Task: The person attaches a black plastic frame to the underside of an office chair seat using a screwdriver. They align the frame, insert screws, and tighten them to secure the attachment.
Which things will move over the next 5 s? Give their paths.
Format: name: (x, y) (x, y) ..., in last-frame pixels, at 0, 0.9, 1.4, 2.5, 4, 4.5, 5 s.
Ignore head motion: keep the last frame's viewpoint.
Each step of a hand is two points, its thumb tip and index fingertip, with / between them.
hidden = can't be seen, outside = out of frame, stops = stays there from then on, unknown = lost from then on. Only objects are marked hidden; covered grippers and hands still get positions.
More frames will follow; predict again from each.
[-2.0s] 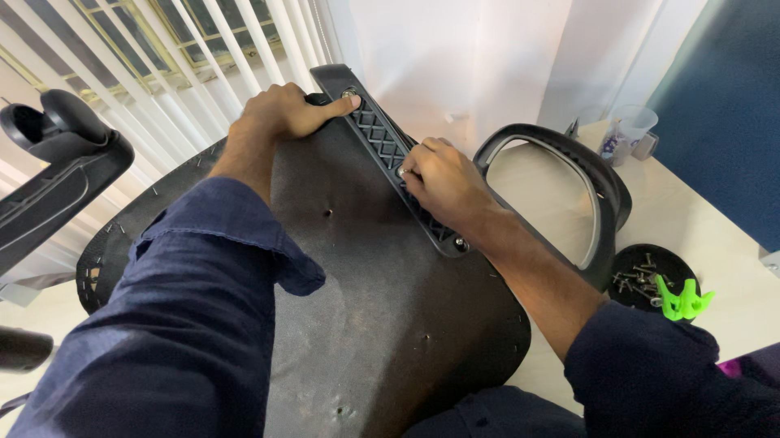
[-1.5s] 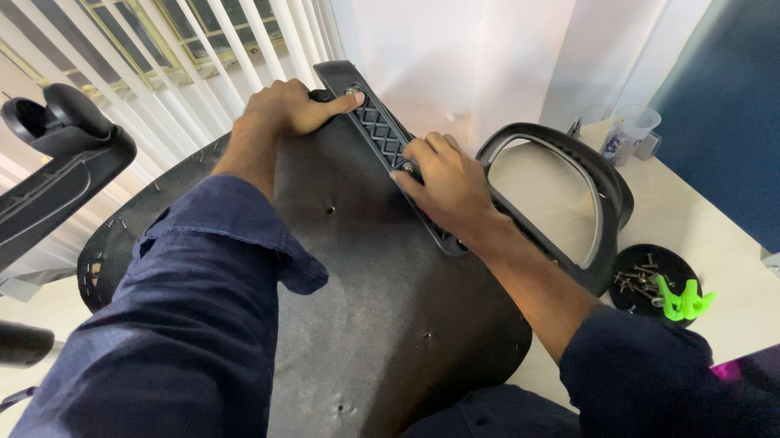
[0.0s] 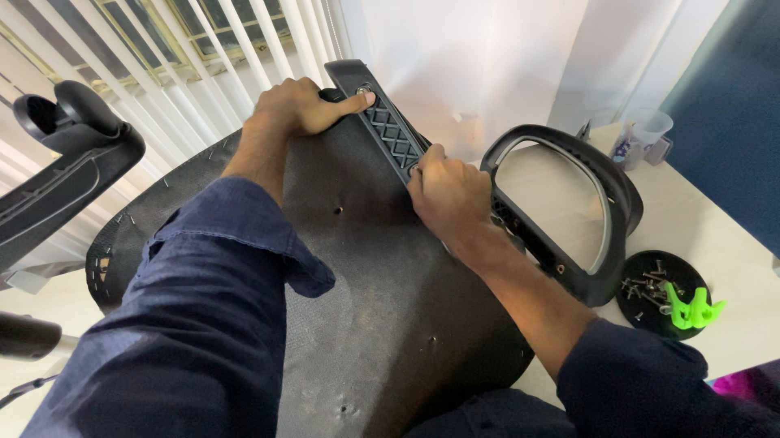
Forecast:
right hand: (413, 171)/(430, 172) (416, 160)/(433, 167) (419, 170)/(429, 170) (413, 170)/(429, 168) (418, 178)/(433, 152) (418, 170)/(439, 136) (414, 179)/(423, 150)

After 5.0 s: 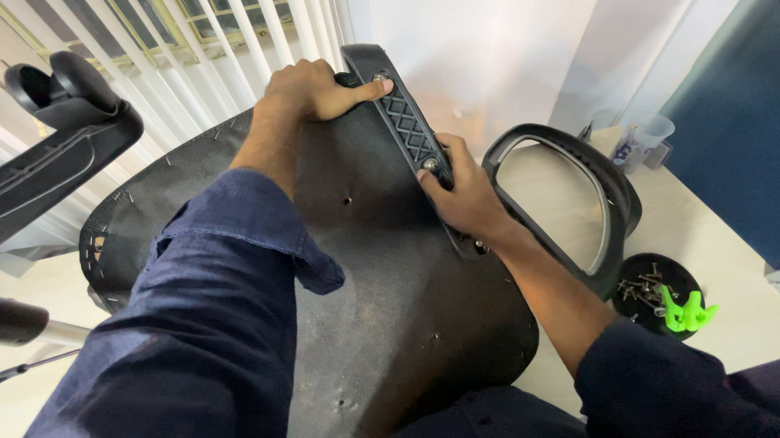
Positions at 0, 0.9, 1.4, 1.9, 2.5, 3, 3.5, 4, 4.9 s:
right hand: (424, 172)/(435, 142) (426, 160)/(445, 155) (427, 159)/(444, 157) (428, 159)/(447, 159) (429, 160)/(446, 161) (431, 161)/(448, 161) (430, 160)/(448, 167) stops

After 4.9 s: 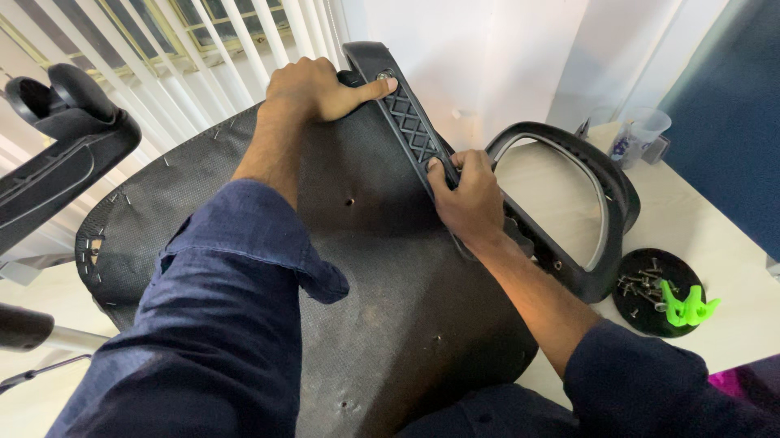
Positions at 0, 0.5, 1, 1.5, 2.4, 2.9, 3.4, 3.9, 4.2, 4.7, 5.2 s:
black chair seat: (352, 268) (351, 266) (348, 266) (348, 269) (350, 269) (338, 274) (325, 287) (316, 282) stops
black plastic armrest frame with lattice base: (422, 147) (424, 149) (420, 148) (419, 149) (422, 150) (423, 148) (412, 160) (424, 167) (426, 168) (422, 161) (414, 158)
silver screw with washer: (433, 162) (432, 165) (432, 165) (432, 165) (432, 163) (432, 162) (422, 173) (425, 175) (427, 176) (429, 177) (422, 174)
left hand: (391, 93)/(327, 101) (391, 92)/(329, 99) (384, 95)/(323, 98) (384, 95)/(327, 103) (388, 93)/(328, 95) (328, 145)/(280, 93) (170, 309)/(150, 321) (151, 275)/(175, 293) (152, 266)/(181, 276) (158, 262)/(180, 273) (157, 268)/(174, 295)
right hand: (434, 162)/(452, 169) (480, 149)/(480, 169) (459, 229)/(469, 202) (546, 258)/(566, 242) (414, 172)/(421, 176) (420, 174)/(419, 176) (409, 185)/(410, 187) (428, 184)/(420, 183) (425, 181)/(425, 188) (428, 209)/(430, 181) (422, 209)/(419, 179)

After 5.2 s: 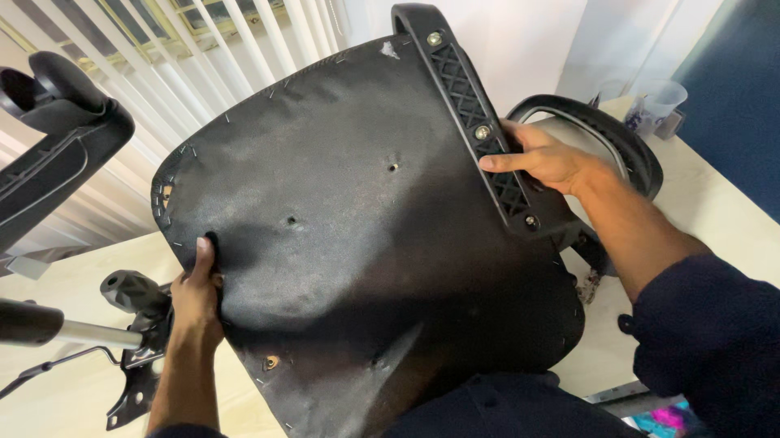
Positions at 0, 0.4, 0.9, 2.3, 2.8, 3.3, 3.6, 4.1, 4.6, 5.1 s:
black chair seat: (366, 243) (369, 245) (382, 232) (393, 233) stops
black-handled screwdriver: hidden hidden hidden (575, 251) (606, 239) (729, 125) (707, 38) (705, 63) (691, 69) (696, 72)
left hand: (204, 239)/(218, 267) (212, 226)/(192, 240) (442, 71)/(374, 21) (453, 84)/(402, 49) (455, 83)/(405, 49) (459, 78)/(404, 47) (459, 78)/(401, 47) (459, 72)/(406, 47) (457, 76)/(406, 48) (457, 79)/(403, 50)
right hand: (486, 167)/(473, 140) (486, 167)/(474, 132) (494, 160)/(477, 128) (565, 287)/(561, 268) (598, 252)/(595, 241) (736, 115)/(748, 91) (723, 41)/(752, 0) (708, 95)/(737, 32) (691, 101)/(721, 38) (692, 91)/(728, 34)

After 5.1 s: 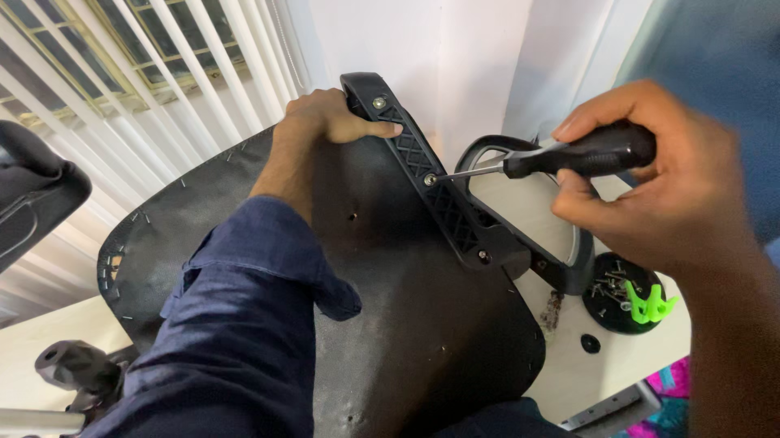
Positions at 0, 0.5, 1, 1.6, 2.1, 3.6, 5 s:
black-handled screwdriver: (548, 159) (545, 152) (530, 143) (525, 139) (535, 139) (506, 131) (506, 142)
right hand: (559, 166)/(571, 128) (552, 151)/(578, 115) (533, 134)/(563, 111) (533, 128)/(572, 105) (556, 126)/(587, 106) (521, 139)/(545, 85) (509, 169)/(513, 125)

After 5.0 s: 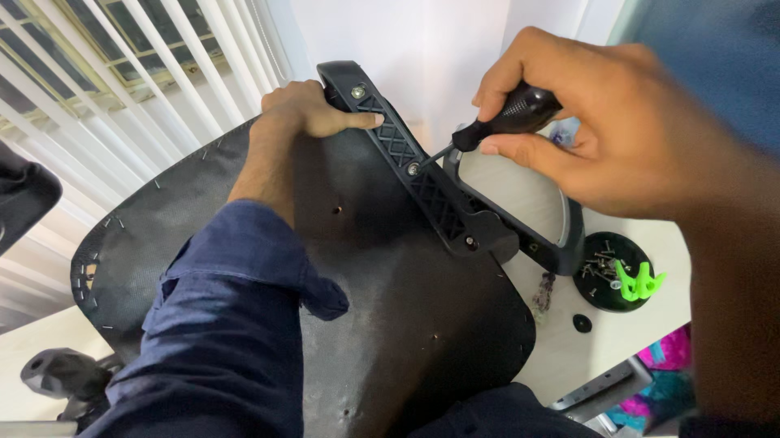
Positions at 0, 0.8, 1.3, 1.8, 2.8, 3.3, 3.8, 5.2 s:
black-handled screwdriver: (485, 128) (485, 147) (461, 163) (464, 146) (491, 113) (473, 156) (487, 146) (500, 107)
right hand: (489, 157)/(491, 109) (485, 167)/(501, 126) (467, 180)/(477, 147) (473, 171)/(484, 115) (505, 111)/(526, 42) (473, 160)/(528, 132) (504, 171)/(515, 115) (501, 91)/(566, 67)

